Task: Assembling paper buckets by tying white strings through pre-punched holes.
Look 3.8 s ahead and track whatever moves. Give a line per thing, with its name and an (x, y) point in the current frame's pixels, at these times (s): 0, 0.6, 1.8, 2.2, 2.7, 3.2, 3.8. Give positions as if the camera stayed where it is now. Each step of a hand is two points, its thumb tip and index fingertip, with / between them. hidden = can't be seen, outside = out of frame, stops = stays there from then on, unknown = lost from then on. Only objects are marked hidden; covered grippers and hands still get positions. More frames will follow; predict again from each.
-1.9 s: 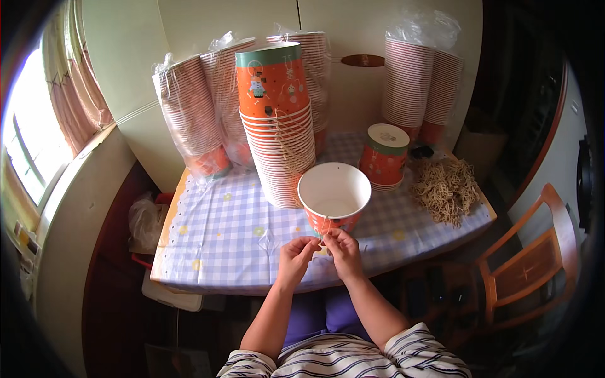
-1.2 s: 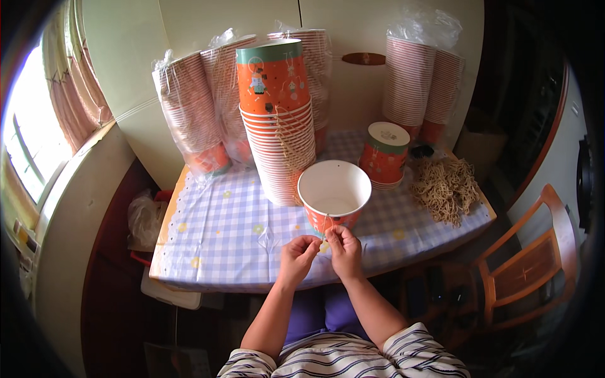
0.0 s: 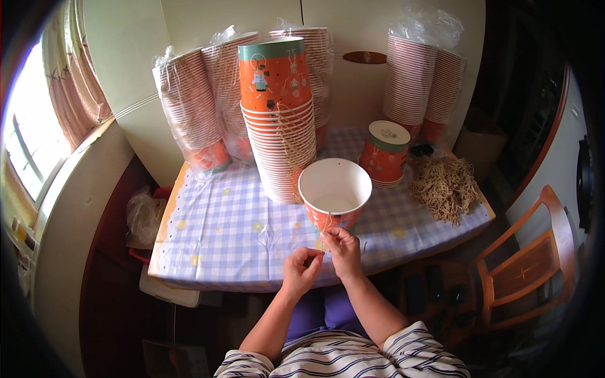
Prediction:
white string: (323, 237) (331, 245) (323, 262) stops
left hand: (320, 255)/(321, 256) (327, 273)/(329, 270) (327, 217)/(327, 209) (332, 218)/(341, 204) (332, 218)/(342, 207) (334, 217)/(339, 208) (332, 217)/(342, 204)
right hand: (323, 233)/(321, 234) (332, 215)/(329, 219) (333, 220)/(329, 225) stops

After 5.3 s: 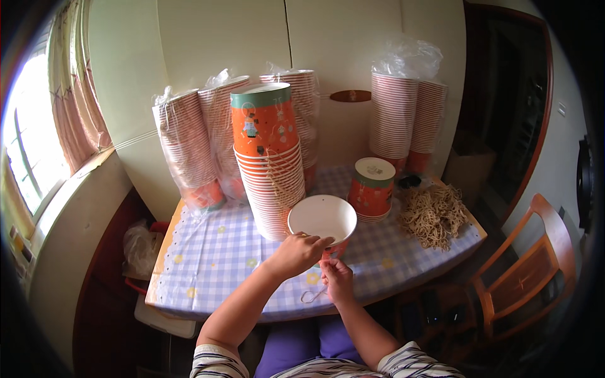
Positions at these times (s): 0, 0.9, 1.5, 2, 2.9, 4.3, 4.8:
white string: (319, 291) (318, 291) (322, 291) (347, 260) (327, 291) (337, 281) (336, 278)
left hand: (320, 252)/(330, 238) (321, 252)/(331, 238) (319, 249)/(322, 232) (326, 309)/(334, 305) (312, 299)/(316, 309) (304, 303)/(310, 304) (302, 308)/(303, 309)
right hand: (325, 262)/(321, 263) (323, 263)/(321, 265) (325, 268)/(322, 270) (356, 261)/(346, 267) (315, 310)/(311, 279) (308, 313)/(301, 299) (312, 307)/(311, 304)

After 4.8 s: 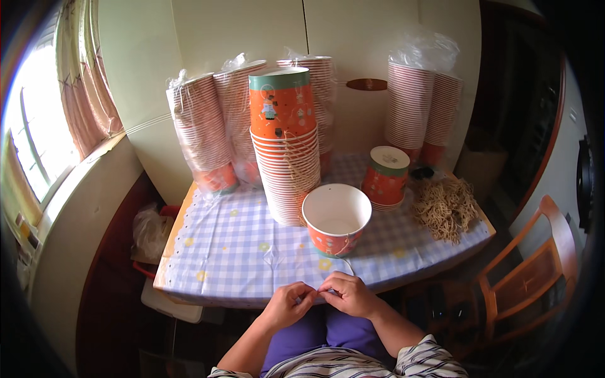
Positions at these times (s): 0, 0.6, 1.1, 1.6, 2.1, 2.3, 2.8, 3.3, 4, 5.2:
orange paper bucket with white interior: (337, 218) (338, 217) (349, 234) (346, 239) (346, 240) (346, 241) (347, 240) (350, 248) (333, 235) (332, 236)
white string: (348, 265) (335, 248) (385, 213) (319, 220) (314, 224) (315, 224) (314, 221) (315, 262) (329, 263) (323, 258)
left hand: (313, 294)/(314, 295) (289, 247)/(289, 246) (311, 210)/(309, 209) (305, 223)/(310, 222) (307, 224)/(309, 223) (308, 224)/(309, 223) (309, 226)/(311, 223) (309, 258)/(313, 260) (321, 270)/(324, 272) (324, 262)/(327, 255)
right hand: (323, 294)/(322, 290) (332, 244)/(331, 242) (389, 214)/(389, 213) (327, 221)/(327, 221) (323, 221)/(324, 223) (322, 221)/(323, 222) (318, 222)/(318, 222) (320, 267)/(326, 251) (355, 256)/(346, 249) (331, 258)/(322, 254)

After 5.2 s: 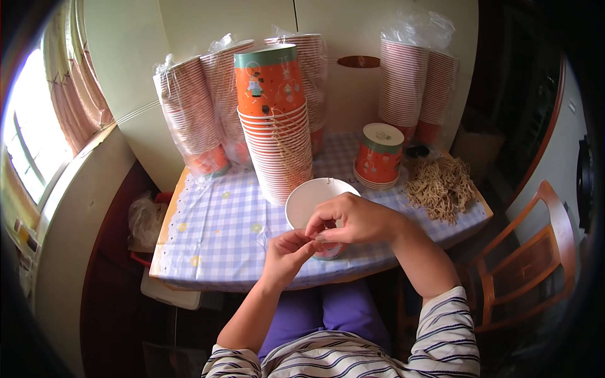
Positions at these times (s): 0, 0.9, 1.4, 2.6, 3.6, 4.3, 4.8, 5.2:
left hand: (316, 242)/(319, 234) (310, 248)/(309, 246) (310, 258)/(305, 256) (310, 257)/(306, 253) (304, 259)/(305, 257) (313, 255)/(312, 250) (307, 254)/(307, 251) (307, 256)/(305, 250)
right hand: (323, 237)/(313, 234) (326, 245)/(326, 240) (326, 256)/(327, 254) (317, 250)/(311, 249) (320, 249)/(315, 251) (320, 248)/(315, 248) (321, 246)/(316, 246) (316, 251)/(311, 251)

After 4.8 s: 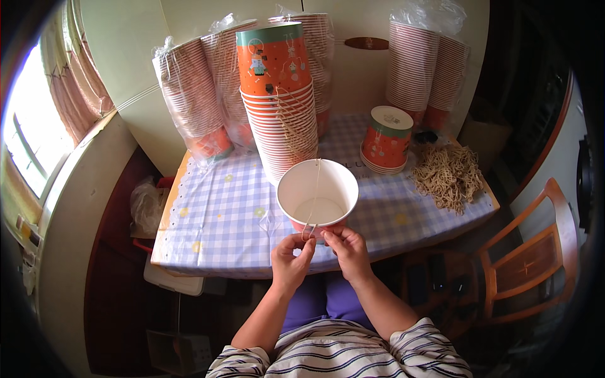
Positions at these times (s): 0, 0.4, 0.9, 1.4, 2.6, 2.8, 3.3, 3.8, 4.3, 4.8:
white string: (312, 217) (312, 218) (313, 218) (313, 218) (295, 222) (291, 220) (289, 218) (291, 217) (294, 212) (294, 212)
left hand: (311, 240)/(311, 237) (312, 243)/(310, 236) (306, 241)/(307, 240) (306, 243)/(308, 242) (294, 247)/(297, 252) (294, 246)/(292, 242) (318, 244)/(316, 238) (317, 247)/(317, 243) stops

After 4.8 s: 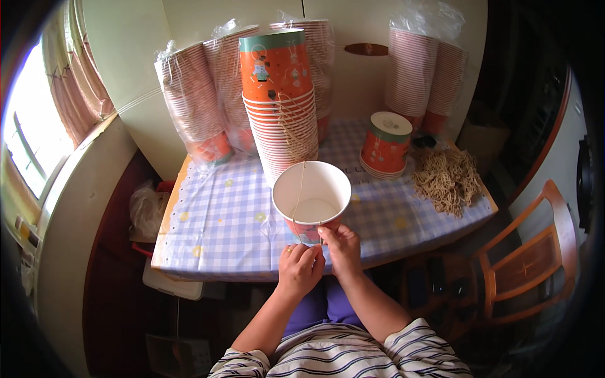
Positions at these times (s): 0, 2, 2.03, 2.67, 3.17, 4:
white string: (294, 216) (319, 223) (319, 223) (323, 226) (322, 223) (354, 206)
left hand: (318, 252)/(319, 248) (317, 226)/(316, 221) (317, 226)/(316, 221) (320, 227)/(326, 211) (319, 227)/(325, 211) (267, 216)/(279, 212)
right hand: (321, 227)/(318, 227) (320, 229)/(316, 232) (320, 229)/(316, 232) (321, 231)/(317, 235) (321, 230)/(316, 232) (354, 208)/(351, 202)

